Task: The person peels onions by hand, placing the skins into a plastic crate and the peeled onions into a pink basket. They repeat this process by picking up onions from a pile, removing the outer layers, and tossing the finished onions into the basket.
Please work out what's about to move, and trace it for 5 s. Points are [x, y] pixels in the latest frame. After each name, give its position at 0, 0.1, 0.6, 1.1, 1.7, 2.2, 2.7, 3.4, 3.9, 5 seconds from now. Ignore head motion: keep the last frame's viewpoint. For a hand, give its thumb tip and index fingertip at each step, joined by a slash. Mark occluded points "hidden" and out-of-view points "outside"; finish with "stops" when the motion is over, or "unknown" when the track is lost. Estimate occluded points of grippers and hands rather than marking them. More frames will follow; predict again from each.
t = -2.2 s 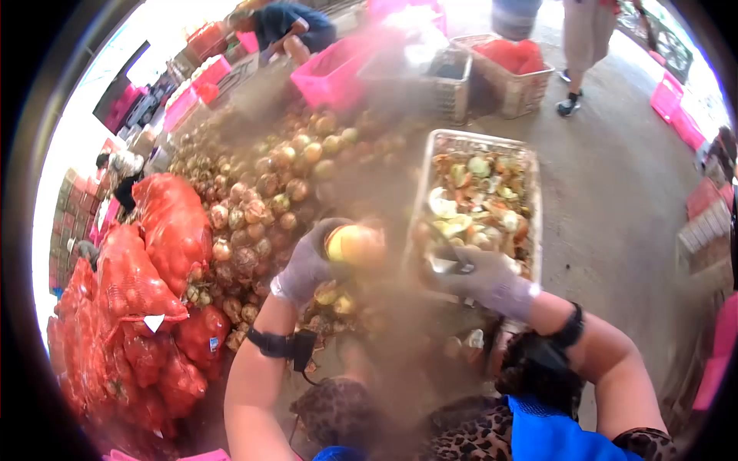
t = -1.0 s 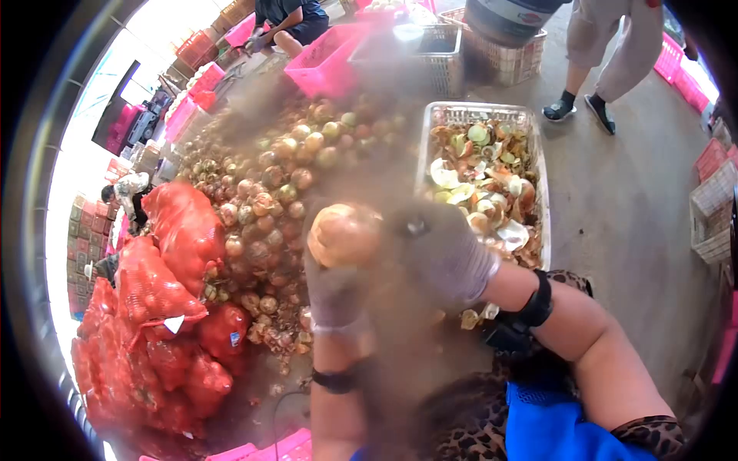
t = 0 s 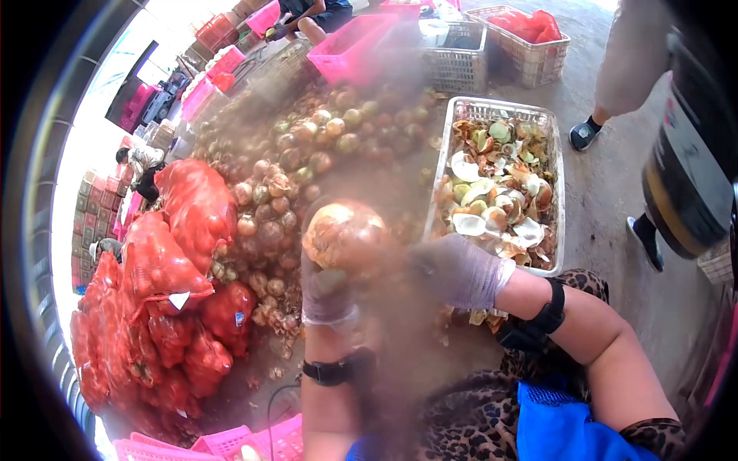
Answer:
large onion: [344, 236] [346, 235] [361, 243] [372, 253] [392, 251] [418, 239] [397, 231] [411, 231] [374, 241] [379, 219]
curved paring knife: [406, 260] [407, 259] [413, 255] [422, 257] [420, 220] [483, 178] [439, 210] [414, 254] [481, 202] [441, 198]
left hand: [347, 270]/[337, 202] [353, 269]/[334, 200] [328, 258]/[355, 215] [372, 268]/[366, 232] [364, 262]/[397, 227] [415, 263]/[417, 216] [328, 242]/[389, 199] [427, 257]/[407, 212] [360, 265]/[364, 230] [396, 240]/[389, 209]
right hand: [412, 277]/[417, 272] [419, 270]/[423, 264] [438, 268]/[444, 255] [452, 277]/[459, 266] [430, 244]/[429, 234] [456, 219]/[455, 214] [448, 255]/[433, 228] [451, 267]/[445, 208] [475, 224]/[474, 211] [432, 217]/[433, 211]

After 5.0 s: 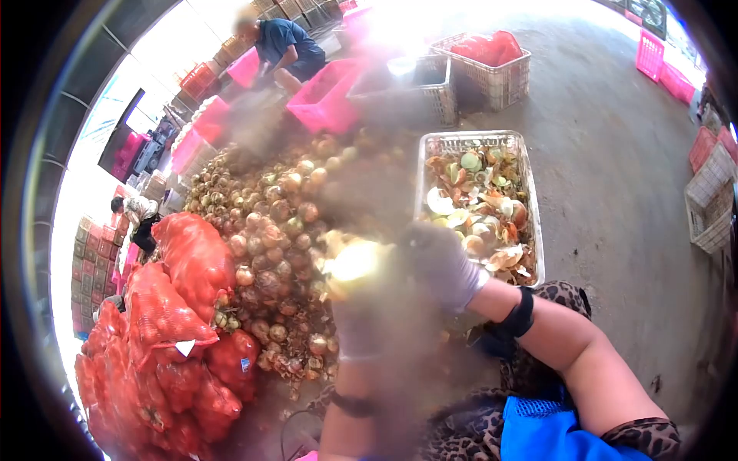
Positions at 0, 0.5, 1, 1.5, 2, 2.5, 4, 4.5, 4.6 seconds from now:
large onion: [355, 264] [378, 269] [367, 266] [372, 269] [400, 264] [386, 263] [392, 258] [373, 272] [384, 271]
curved paring knife: [404, 240] [432, 204] [418, 224] [395, 279] [398, 264] [432, 206] [430, 222] [420, 221] [426, 223]
left hand: [370, 280]/[364, 254] [352, 283]/[361, 248] [371, 284]/[355, 246] [386, 288]/[343, 243] [476, 248]/[421, 211] [373, 282]/[364, 237] [384, 274]/[378, 241] [317, 277]/[376, 244] [331, 269]/[380, 243]
right hand: [397, 257]/[399, 252] [428, 229]/[420, 227] [420, 267]/[401, 219] [410, 293]/[384, 256] [416, 297]/[393, 248] [437, 250]/[420, 203] [431, 242]/[421, 229] [414, 242]/[412, 224] [417, 247]/[412, 223]

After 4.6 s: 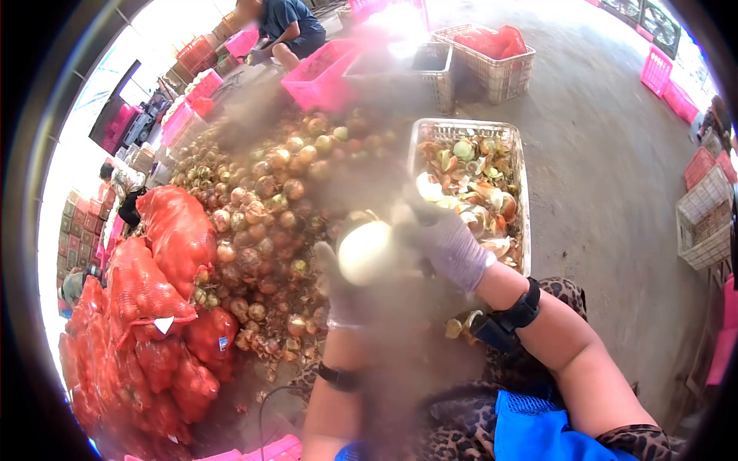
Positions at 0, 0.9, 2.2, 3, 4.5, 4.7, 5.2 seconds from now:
large onion: [368, 252] [354, 246] [374, 251] [360, 240] outside outside hidden
curved paring knife: [415, 205] [407, 228] [407, 242] [377, 244] [405, 261] [391, 242] [420, 238]
left hand: [312, 247]/[365, 222] [328, 260]/[345, 225] [332, 246]/[376, 232] [316, 248]/[368, 229] outside [266, 404]/[249, 388] [348, 294]/[343, 284]
right hand: [404, 229]/[400, 204] [417, 264]/[400, 225] [405, 268]/[393, 242] [374, 267]/[372, 242] [423, 273]/[411, 257] [404, 269]/[397, 253] [421, 260]/[417, 248]

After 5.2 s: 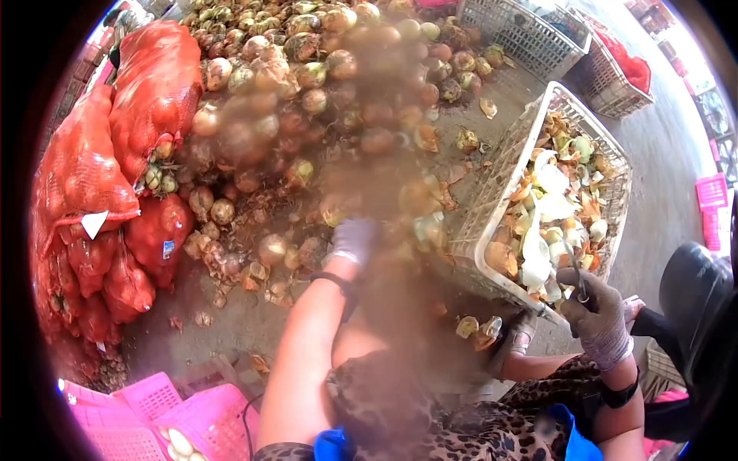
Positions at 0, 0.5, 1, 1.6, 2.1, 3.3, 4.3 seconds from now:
small yellow onion: [355, 207] [491, 324] [588, 424] [617, 427] [562, 387] [577, 394] [605, 381]
curved paring knife: [577, 274] [570, 348] [619, 411] [580, 374] [563, 360] [617, 373] [582, 369]
left hand: [369, 245]/[365, 225] [501, 303]/[489, 283] outside/[584, 351] [620, 458]/[633, 340] [556, 446]/[552, 332] [601, 416]/[588, 330] [619, 409]/[604, 335]
right hand: [566, 308]/[562, 282] [534, 391]/[572, 325] [598, 435]/[603, 421] [567, 409]/[573, 387] [567, 386]/[577, 361] [619, 380]/[624, 355] [580, 388]/[611, 340]

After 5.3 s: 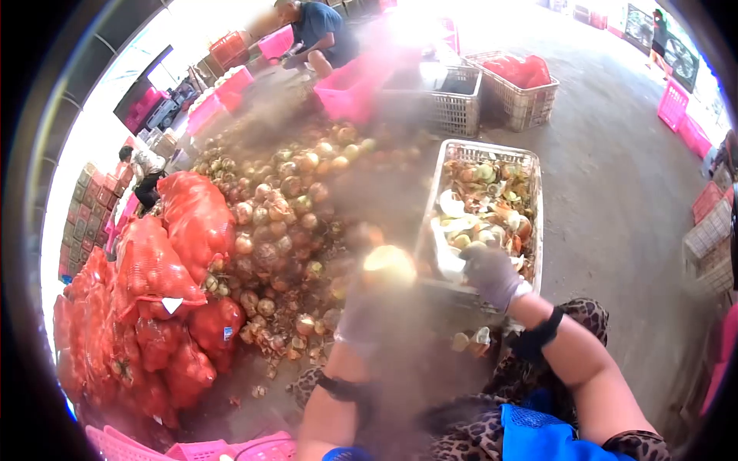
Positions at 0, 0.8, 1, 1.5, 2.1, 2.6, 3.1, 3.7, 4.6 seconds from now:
small yellow onion: [389, 269] [403, 269] [422, 268] [406, 279] [414, 271] [376, 278] [402, 270] [353, 256] [388, 268]
curved paring knife: [467, 254] [444, 225] [479, 204] [478, 230] [459, 222] [433, 246] [439, 245] [423, 266] [420, 255]
left hand: [390, 288]/[387, 254] [408, 286]/[400, 251] [416, 281]/[417, 244] [391, 277]/[411, 253] [407, 287]/[408, 235] [341, 295]/[365, 238] [415, 296]/[389, 243] [350, 271]/[368, 244] [392, 284]/[382, 253]
right hand: [466, 262]/[467, 258] [440, 260]/[442, 254] [451, 260]/[446, 245] [470, 232]/[472, 229] [445, 272]/[440, 256] [428, 273]/[427, 240] [420, 274]/[416, 256] [415, 293]/[407, 259] [412, 288]/[408, 255]

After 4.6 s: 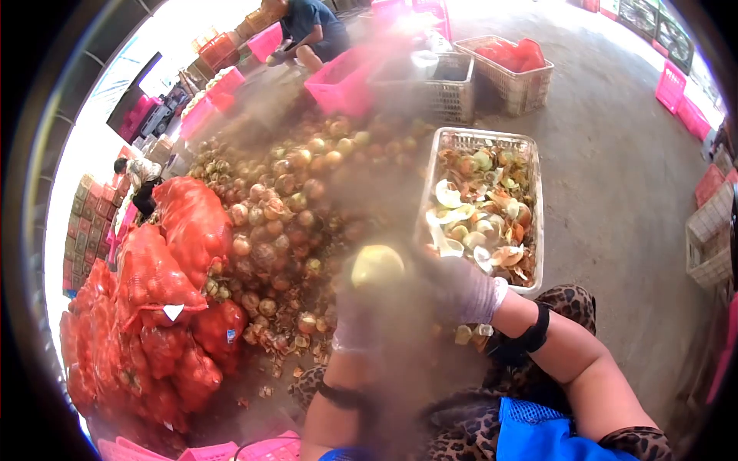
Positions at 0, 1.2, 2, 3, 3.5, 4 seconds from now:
small yellow onion: [377, 269] [374, 262] [391, 268] [415, 266] [410, 279] [418, 269]
curved paring knife: [411, 254] [413, 251] [434, 229] [435, 234] [448, 238] [475, 216]
left hand: [380, 286]/[372, 252] [367, 283]/[382, 254] [394, 285]/[401, 249] [411, 279]/[413, 236] [411, 285]/[396, 241] [420, 285]/[405, 244]
right hand: [403, 289]/[398, 253] [409, 280]/[395, 248] [438, 249]/[428, 224] [443, 254]/[429, 230] [443, 275]/[435, 229] [453, 257]/[444, 252]

